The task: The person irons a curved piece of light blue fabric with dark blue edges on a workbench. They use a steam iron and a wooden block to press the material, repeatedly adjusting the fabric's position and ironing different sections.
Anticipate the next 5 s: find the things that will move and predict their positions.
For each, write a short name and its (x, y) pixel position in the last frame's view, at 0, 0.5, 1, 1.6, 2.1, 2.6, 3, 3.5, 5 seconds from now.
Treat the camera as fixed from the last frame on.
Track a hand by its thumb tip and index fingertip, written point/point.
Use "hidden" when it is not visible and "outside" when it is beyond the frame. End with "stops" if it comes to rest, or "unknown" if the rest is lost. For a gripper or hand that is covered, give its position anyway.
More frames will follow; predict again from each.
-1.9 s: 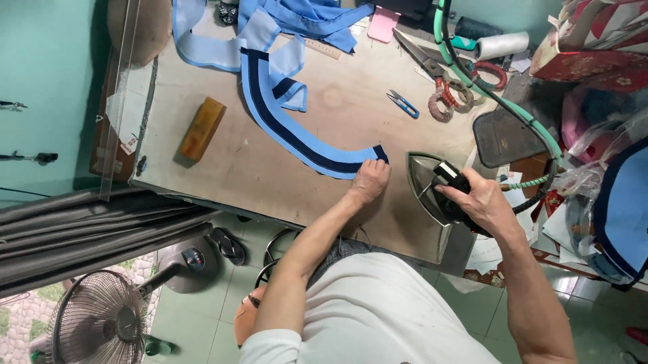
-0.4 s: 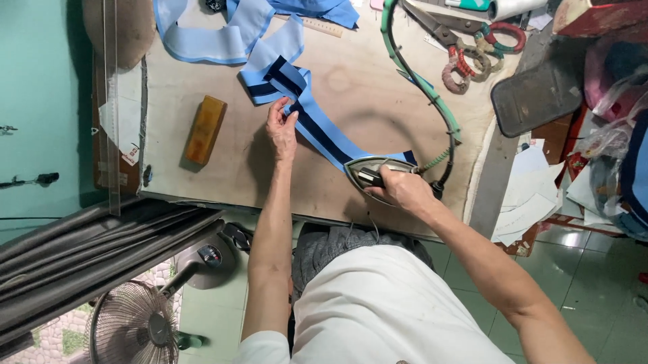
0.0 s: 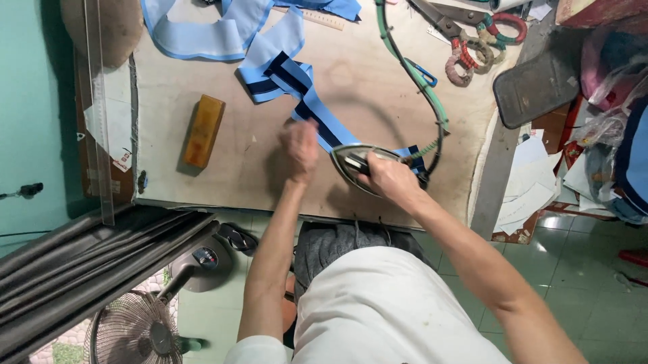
steam iron: (372, 170) (371, 165) (445, 158) (392, 172) (443, 174) (460, 161) (531, 153) (558, 100) (562, 97)
wooden block: (205, 130) (205, 130) (205, 130) (205, 130) (204, 125) (362, 159) (415, 169) (299, 173) (217, 159)
curved light blue fabric strip with navy trim: (330, 129) (330, 129) (330, 129) (330, 129) (330, 129) (330, 129) (330, 129) (330, 129) (339, 145)
left hand: (315, 130)/(313, 121) (314, 150)/(324, 135) (324, 144)/(323, 135) (319, 142)/(319, 135) (226, 124)/(199, 106) (375, 157)/(371, 148) (420, 176)/(435, 167) (308, 162)/(308, 157) (405, 180)/(409, 174)
right hand: (359, 178)/(374, 166) (357, 176)/(368, 161) (427, 163)/(440, 150) (375, 183)/(388, 170) (434, 184)/(443, 171) (437, 154)/(454, 153) (505, 132)/(514, 138) (537, 75)/(562, 73) (418, 172)/(414, 171)

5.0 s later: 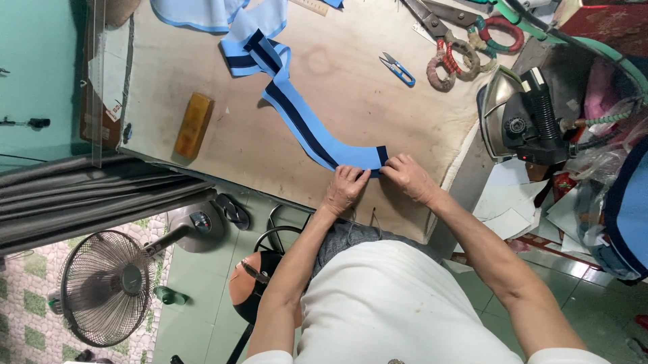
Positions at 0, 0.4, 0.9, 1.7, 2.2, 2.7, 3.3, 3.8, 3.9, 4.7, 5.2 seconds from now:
steam iron: (521, 116) (521, 116) (502, 124) (393, 155) (380, 154) (374, 154) (364, 160) (381, 161) (374, 159) (346, 155) (352, 162)
curved light blue fabric strip with navy trim: (310, 131) (310, 130) (308, 131) (307, 124) (306, 124) (309, 123) (296, 120) (297, 123) (296, 122) (305, 117) (301, 122)
left hand: (365, 177)/(370, 172) (364, 176)/(376, 172) (370, 176)/(378, 170) (339, 163)/(342, 158) (335, 169)/(329, 169) (298, 122)/(292, 117) (329, 152)/(333, 147) (315, 164)/(323, 160) (314, 165)/(322, 161) (287, 120)/(287, 119) (318, 153)/(323, 150)
right hand: (387, 174)/(383, 172) (493, 115)/(500, 114) (492, 100)/(508, 105) (390, 173)/(387, 156) (380, 170)/(377, 154) (373, 171)/(372, 155) (365, 178)/(361, 163) (377, 175)/(385, 160) (369, 170)/(377, 156) (342, 166)/(347, 152) (350, 180)/(351, 164)

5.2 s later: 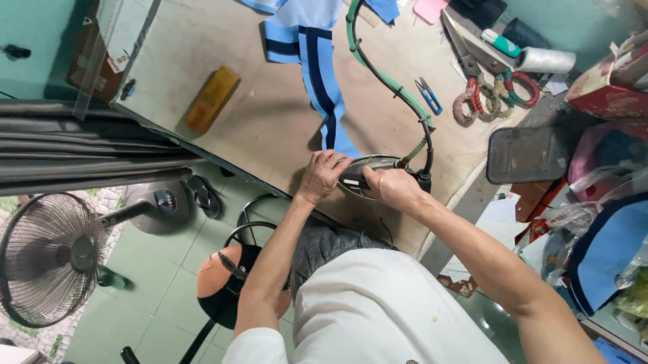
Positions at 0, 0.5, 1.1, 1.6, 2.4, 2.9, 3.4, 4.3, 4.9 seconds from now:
steam iron: (381, 178) (392, 195) (421, 209) (368, 167) (364, 166) (347, 162) (358, 179) (327, 129) (322, 148)
curved light blue fabric strip with navy trim: (334, 126) (337, 133) (337, 136) (330, 123) (326, 117) (328, 119) (322, 121) stops
left hand: (344, 161)/(348, 159) (337, 169)/(336, 164) (347, 171)/(334, 162) (326, 165)/(326, 159) (320, 48)/(322, 43) (325, 117)/(336, 114) (312, 138)/(319, 128) (288, 112)/(291, 103) (232, 98)/(217, 69)
right hand: (367, 193)/(372, 179) (385, 212)/(392, 198) (413, 214)/(422, 202) (354, 171)/(367, 160) (345, 169)/(359, 162) (331, 169)/(342, 159) (356, 172)/(367, 164) (311, 126)/(329, 118) (303, 147)/(319, 141)

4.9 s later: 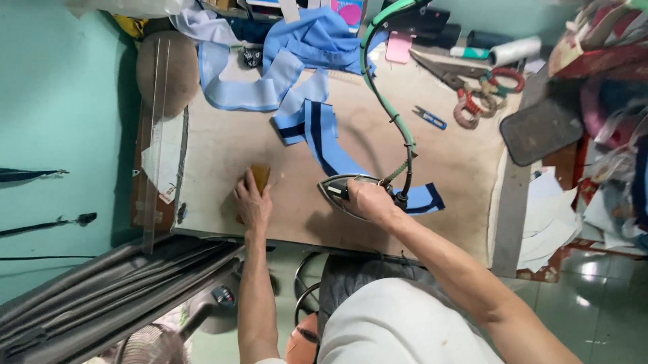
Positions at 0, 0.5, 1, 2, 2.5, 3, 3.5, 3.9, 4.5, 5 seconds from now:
steam iron: (359, 197) (367, 211) (382, 230) (391, 209) (397, 226) (435, 234) (437, 190) (441, 197) (440, 200) (437, 201)
wooden block: (254, 190) (342, 164) (331, 183) (312, 211) (364, 180) (357, 213) (303, 221) stops
curved light blue fabric strip with navy trim: (346, 171) (346, 171) (346, 171) (346, 171) (346, 171) (346, 171) (346, 171) (377, 183) stops
left hand: (267, 186)/(249, 169) (353, 172)/(368, 168) (338, 190)/(356, 189) (323, 217)/(334, 204) (372, 184)/(388, 176) (367, 219)/(380, 217) (324, 225)/(329, 212) (355, 191)/(340, 189) (363, 192)/(351, 192) (375, 200)/(373, 206)
right hand: (344, 202)/(354, 192) (351, 221)/(360, 209) (364, 246)/(374, 236) (379, 223)/(386, 212) (382, 243)/(395, 232) (433, 232)/(438, 220) (429, 198)/(434, 185) (431, 206)/(438, 194) (429, 212)/(435, 198) (429, 213)/(434, 198)

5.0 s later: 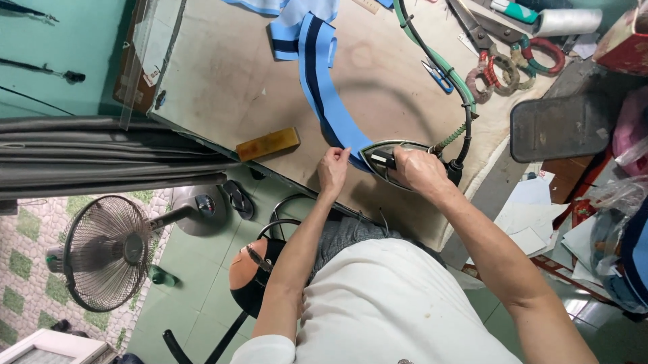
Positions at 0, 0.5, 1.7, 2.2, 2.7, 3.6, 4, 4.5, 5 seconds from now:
steam iron: (403, 165) (400, 165) (384, 167) (385, 171) (372, 165) (362, 165) (358, 160) (352, 163) (355, 171)
wooden block: (267, 144) (267, 144) (267, 144) (267, 144) (267, 144) (267, 144) (267, 144) (267, 144) (286, 135)
left hand: (347, 148)/(345, 154) (349, 156)/(349, 161) (331, 136)/(328, 137) (337, 143)/(327, 135) (323, 130)/(317, 119) (336, 123)/(338, 125) (319, 125)/(327, 125) (309, 126)/(315, 119) (284, 142)/(295, 127)
right hand: (390, 174)/(401, 162) (388, 177)/(399, 165) (373, 176)/(383, 166) (374, 179)/(384, 170) (360, 168)/(372, 160) (348, 170)/(363, 162) (343, 156)/(363, 152) (336, 168)/(352, 161) (337, 181)/(351, 173)

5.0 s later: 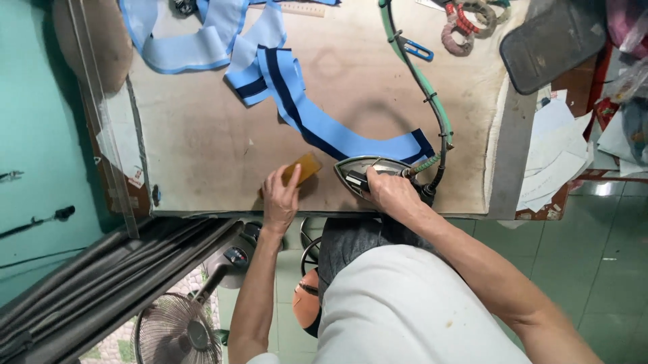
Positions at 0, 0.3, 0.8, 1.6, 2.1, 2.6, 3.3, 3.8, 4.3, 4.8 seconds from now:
steam iron: (378, 179) (384, 187) (412, 203) (467, 115) (484, 104) (436, 110) (423, 150) (447, 143) (408, 148) (422, 161)
wooden block: (294, 175) (341, 145) (345, 165) (285, 180) (280, 183) stops
left hand: (296, 182)/(300, 165) (339, 150)/(360, 141) (347, 168)/(362, 167) (297, 187)/(295, 171) (424, 173)/(397, 151) (453, 177)/(442, 158) (377, 178)/(377, 166) (399, 178)/(395, 163) (387, 187)/(385, 180) (368, 162)/(368, 155)
right hand: (365, 196)/(374, 183) (368, 204)/(380, 189) (404, 219)/(411, 204) (459, 116)/(472, 104) (474, 111)/(484, 95) (427, 127)/(431, 108) (419, 176)/(411, 157) (447, 168)/(441, 149) (404, 168)/(404, 152) (420, 186)/(419, 169)

